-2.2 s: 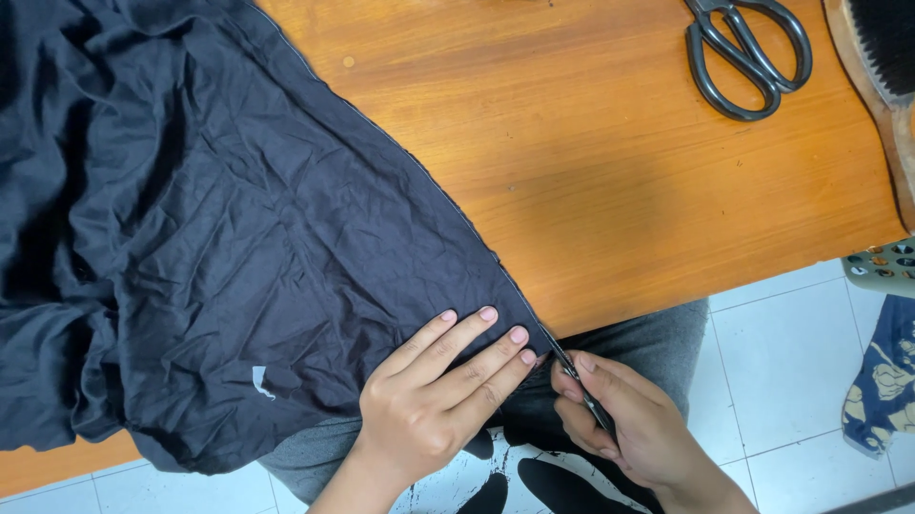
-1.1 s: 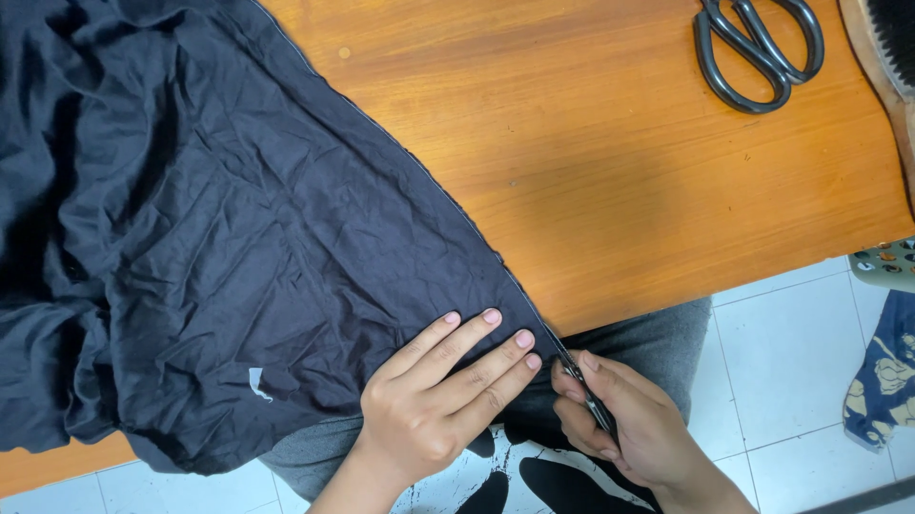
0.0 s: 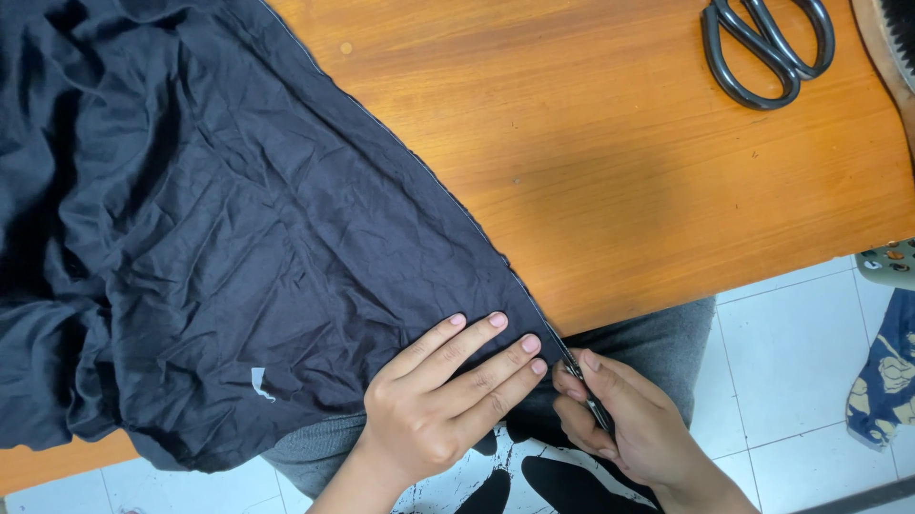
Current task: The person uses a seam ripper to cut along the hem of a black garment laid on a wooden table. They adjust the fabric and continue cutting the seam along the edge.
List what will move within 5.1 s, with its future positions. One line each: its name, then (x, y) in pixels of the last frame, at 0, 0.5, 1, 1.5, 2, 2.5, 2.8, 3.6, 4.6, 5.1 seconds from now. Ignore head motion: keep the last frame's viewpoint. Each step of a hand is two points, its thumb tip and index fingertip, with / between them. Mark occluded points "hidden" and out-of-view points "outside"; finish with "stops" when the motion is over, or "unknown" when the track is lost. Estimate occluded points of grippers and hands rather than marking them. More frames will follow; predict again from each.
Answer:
left hand: (511, 385)/(544, 367) (511, 387)/(544, 366) (512, 388)/(545, 370) (514, 389)/(545, 373) (516, 392)/(543, 376) (517, 393)/(545, 377) (518, 393)/(544, 377) (521, 393)/(547, 384) stops

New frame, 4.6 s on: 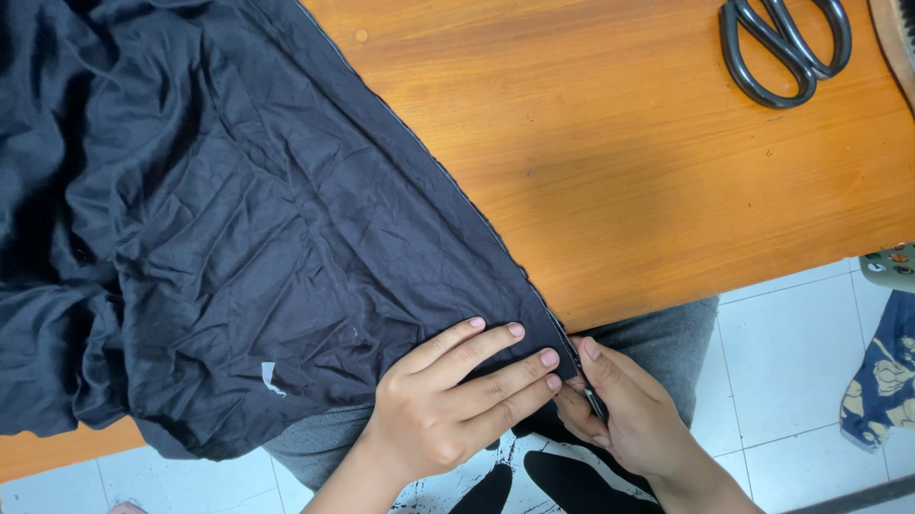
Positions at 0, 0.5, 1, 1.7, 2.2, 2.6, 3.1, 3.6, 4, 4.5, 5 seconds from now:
left hand: (529, 393)/(558, 380) (530, 392)/(560, 382) (534, 392)/(561, 386) (533, 403)/(555, 383) (555, 393)/(563, 362) (558, 401)/(569, 374) (555, 402)/(560, 383) (554, 397)/(558, 384) (551, 399)/(556, 387) (543, 403)/(556, 387) (547, 407)/(559, 391)
right hand: (588, 341)/(573, 396) (587, 342)/(573, 397) (589, 341)/(569, 399) (585, 341)/(549, 395) (591, 342)/(570, 400) (583, 343)/(566, 405) (582, 339)/(569, 393) stops

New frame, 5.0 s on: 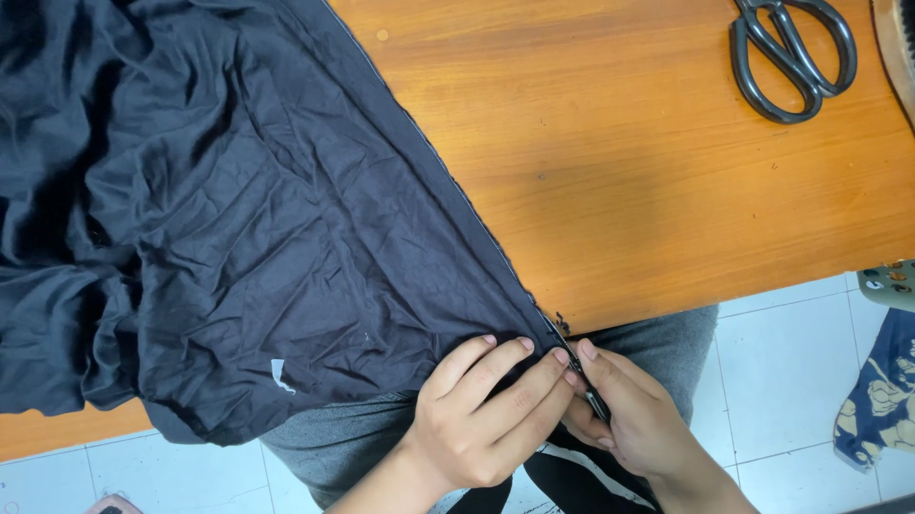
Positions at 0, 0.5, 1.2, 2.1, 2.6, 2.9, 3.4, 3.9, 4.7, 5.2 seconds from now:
black garment: (266, 226) (268, 229) (265, 229) (265, 231) (263, 231) (261, 231) (253, 231) (245, 235) (249, 236) (267, 242)
small black thread snips: (578, 367) (576, 369) (574, 367) (572, 366) (581, 358) (627, 381) (675, 394) (629, 379) (598, 357) (606, 333)
left hand: (555, 401)/(566, 387) (559, 407)/(575, 395) (554, 406)/(572, 394) (556, 412)/(573, 401) (556, 410)/(567, 403) (548, 421)/(573, 403) (557, 417)/(567, 412) (547, 418)/(551, 420) (555, 418)/(564, 412) (567, 446)/(585, 443)
right hand: (583, 342)/(577, 397) (581, 344)/(576, 398) (577, 343)/(577, 396) (576, 340)/(574, 386) (592, 334)/(579, 386) (665, 383)/(609, 398) (717, 386)/(646, 401) (654, 364)/(608, 399) (600, 360)/(588, 390) (566, 342)/(567, 348)

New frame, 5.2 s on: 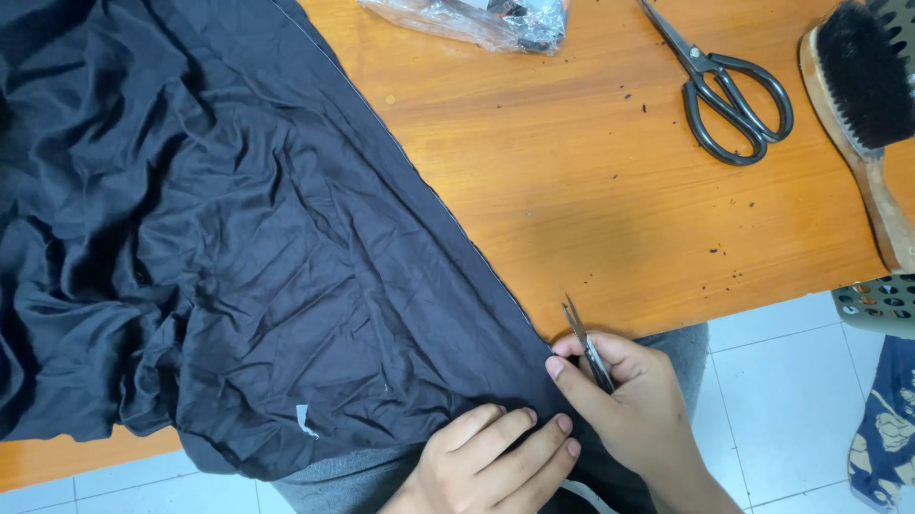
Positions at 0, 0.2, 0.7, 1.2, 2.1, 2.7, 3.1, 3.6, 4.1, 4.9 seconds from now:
small black thread snips: (590, 351) (603, 336) (595, 383) (568, 377) (567, 377) (582, 378) (579, 391) (568, 382) (569, 387) (600, 373)
left hand: (556, 450)/(573, 447) (552, 449)/(567, 443) (558, 440)/(561, 440) (555, 441)/(568, 430) (554, 439)/(570, 427) (553, 446)/(568, 433) (564, 445)/(568, 440) (561, 442)/(565, 441) (559, 447)/(565, 443) (534, 395)/(527, 373)
right hand: (555, 362)/(557, 367) (573, 345)/(568, 357) (605, 373)/(588, 414) (571, 390)/(595, 429) (575, 393)/(594, 435) (592, 382)/(600, 431) (583, 374)/(584, 432) (568, 368)/(588, 416) (569, 362)/(602, 413) (587, 386)/(568, 395)

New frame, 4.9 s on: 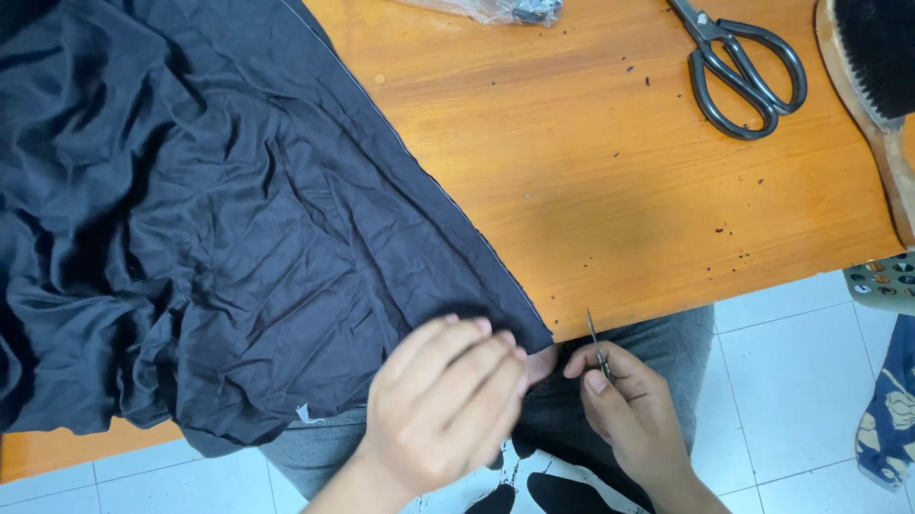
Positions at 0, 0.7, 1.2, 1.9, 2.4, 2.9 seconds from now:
small black thread snips: (602, 360) (601, 354) (605, 371) (586, 370) stops
left hand: (530, 385)/(524, 362) (560, 339)/(551, 284) (560, 347)/(546, 270) (555, 350)/(539, 272) (559, 351)/(538, 275) (547, 335)/(541, 282)
right hand: (589, 372)/(570, 382) (614, 364)/(586, 378) (614, 359)/(591, 400) (595, 359)/(574, 397) stops

